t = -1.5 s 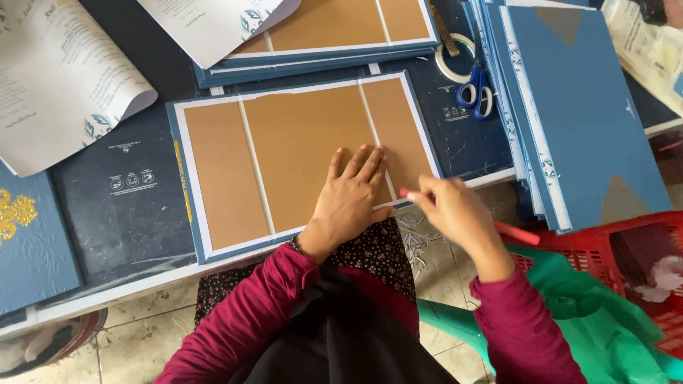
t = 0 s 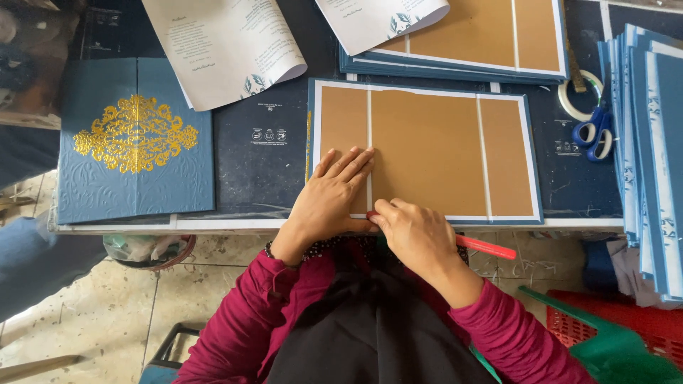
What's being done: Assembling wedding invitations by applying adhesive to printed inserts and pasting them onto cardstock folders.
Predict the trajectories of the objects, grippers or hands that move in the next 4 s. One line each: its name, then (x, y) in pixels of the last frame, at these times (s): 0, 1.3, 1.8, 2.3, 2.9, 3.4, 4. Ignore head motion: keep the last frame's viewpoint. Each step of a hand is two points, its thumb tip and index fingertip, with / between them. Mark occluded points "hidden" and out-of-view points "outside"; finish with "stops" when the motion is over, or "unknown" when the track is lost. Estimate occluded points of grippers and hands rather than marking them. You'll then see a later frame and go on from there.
red stick tool: (446, 238) (461, 203) (415, 230) (499, 225) (583, 221) (561, 251) (565, 234)
white printed invitation insert: (226, 45) (217, 34) (429, 79) (501, 237) (440, 149) stops
left hand: (372, 231)/(375, 161) (280, 39)/outside (408, 175)/(403, 79) (421, 201)/(416, 181) (314, 181)/(311, 187) (305, 209)/(299, 209) (301, 209)/(299, 211)
right hand: (377, 217)/(385, 221) (429, 180)/(431, 176) (403, 190)/(406, 193) (481, 168)/(486, 171) (549, 197)/(555, 193) (548, 214)/(554, 210) (543, 217)/(550, 212)

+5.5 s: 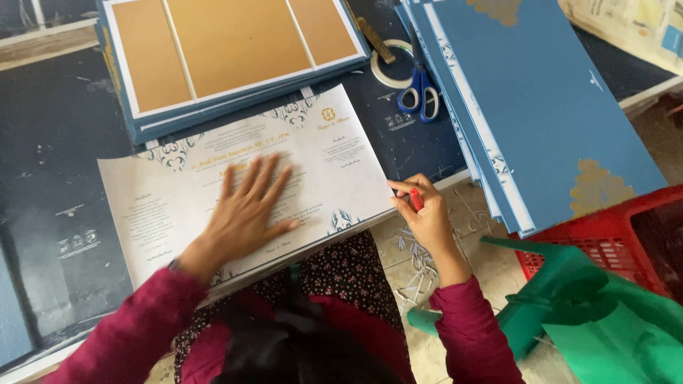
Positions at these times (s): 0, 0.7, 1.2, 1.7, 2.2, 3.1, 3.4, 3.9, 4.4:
red stick tool: (417, 203) (403, 199) (421, 176) (408, 178) (437, 180) (323, 185) (326, 176) (361, 275) (326, 174)
white printed invitation insert: (248, 187) (248, 190) (265, 187) (244, 195) (246, 201) (235, 200) stops
left hand: (305, 219)/(289, 170) (364, 140)/(352, 97) (238, 178)/(203, 134) (152, 205)/(109, 166) (148, 210)/(109, 170) (323, 231)/(303, 181) (320, 230)/(299, 180) stops
right hand: (393, 197)/(389, 182) (391, 199)/(389, 183) (402, 187)/(404, 182) (391, 190)/(389, 188) (415, 184)/(418, 174) (319, 187)/(319, 172) (295, 128)/(295, 121) (337, 230)/(333, 210) (296, 127)/(297, 123)

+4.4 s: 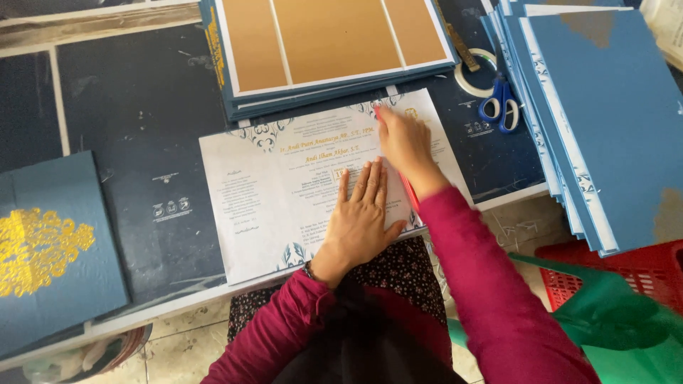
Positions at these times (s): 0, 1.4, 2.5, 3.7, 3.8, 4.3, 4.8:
red stick tool: (401, 171) (374, 242) (299, 188) (289, 183) (302, 187) (360, 243) (508, 217)
left hand: (406, 224)/(385, 172) (226, 235)/(219, 242) (224, 234)/(216, 242) (223, 239)/(218, 224) (222, 239)/(218, 225) (224, 237)/(221, 224) (198, 238)/(197, 224)
right hand: (380, 122)/(380, 118) (354, 207)/(352, 188) (275, 148)/(276, 138) (271, 134)/(269, 122) (271, 139)/(268, 121) (344, 216)/(327, 192) (475, 199)/(464, 184)

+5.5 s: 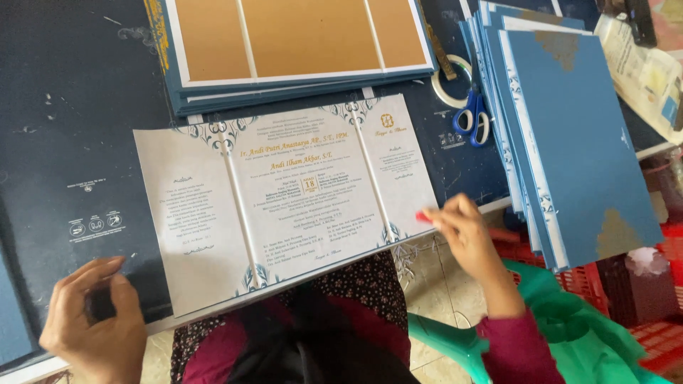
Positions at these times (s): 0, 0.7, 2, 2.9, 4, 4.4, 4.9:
red stick tool: (475, 227) (436, 215) (325, 235) (262, 128) (226, 142) (396, 140) (392, 144)
left hand: (110, 278)/(116, 265) (123, 270)/(132, 263) (133, 275)/(140, 267) (125, 279)/(128, 276) (163, 285)/(160, 272) (169, 273)/(167, 263) (169, 275)/(168, 264)
right hand: (433, 225)/(422, 209) (395, 217)/(381, 203) (292, 247)/(274, 256) (211, 127)/(201, 121) (169, 138)/(153, 131) (397, 108)/(389, 94) (388, 115)/(377, 97)

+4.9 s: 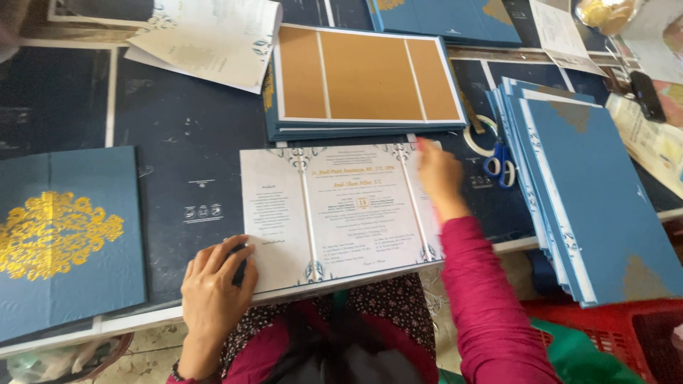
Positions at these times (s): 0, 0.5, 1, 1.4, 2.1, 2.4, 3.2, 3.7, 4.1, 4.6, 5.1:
red stick tool: (429, 181) (284, 193) (277, 288) (431, 314) (490, 255) (496, 222) (511, 298) (638, 340) (626, 334) (616, 343) (498, 299)
blue folder with brown lining: hidden hidden hidden hidden hidden hidden hidden (466, 244) (611, 215) (583, 193) (583, 193)
white printed invitation insert: (350, 213) (350, 213) (350, 213) (350, 213) (350, 213) (350, 213) (350, 213) (484, 248) (622, 217) (586, 192) (586, 192)
blue folder with brown lining: (368, 75) (368, 75) (368, 75) (368, 75) (368, 75) (368, 75) (368, 75) (368, 75) (372, 78) (371, 77) (391, 164)
left hand: (250, 258)/(251, 249) (234, 253)/(234, 243) (278, 233)/(262, 197) (290, 236)/(262, 199) (293, 235)/(246, 196) (292, 233)/(250, 190) (290, 240)/(252, 193) (289, 179)/(288, 156) (334, 125)/(325, 123) (331, 120)/(324, 113) (360, 228)/(349, 209)
right hand: (426, 156)/(418, 142) (253, 159)/(248, 148) (290, 306)/(273, 291) (418, 283)/(416, 259) (491, 264)/(492, 241) (465, 200)/(456, 187) (490, 282)/(494, 267) (588, 311)/(595, 301) (640, 300)/(638, 325) (618, 292)/(595, 308) (500, 298)/(492, 308)

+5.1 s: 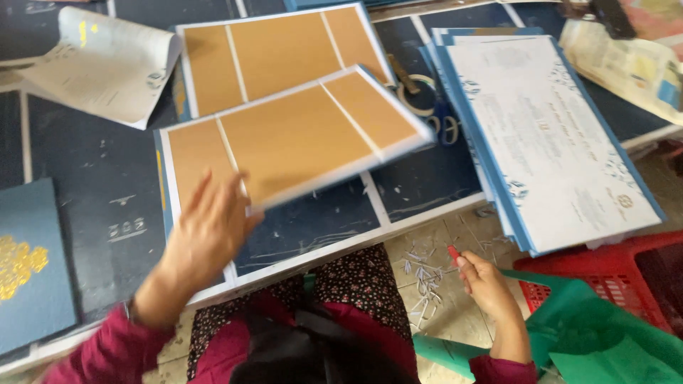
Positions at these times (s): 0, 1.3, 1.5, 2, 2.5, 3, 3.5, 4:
red stick tool: (459, 261) (408, 194) (430, 247) (426, 239) (315, 268) (306, 251) (271, 171) (252, 188)
blue folder with brown lining: (290, 144) (270, 201) stops
left hand: (263, 215)/(247, 198) (276, 275)/(249, 231) (279, 268)/(251, 228) (278, 273)/(250, 228) (255, 281)/(241, 239) (251, 278)/(240, 247) (239, 291)/(226, 261) (212, 233)/(199, 219)
right hand: (460, 260)/(454, 271) (351, 187)/(369, 191) (372, 237)/(390, 241) (363, 221)/(373, 223) (255, 275)/(263, 271) (249, 250)/(265, 249) (212, 160)/(225, 162) (246, 192)/(261, 191)

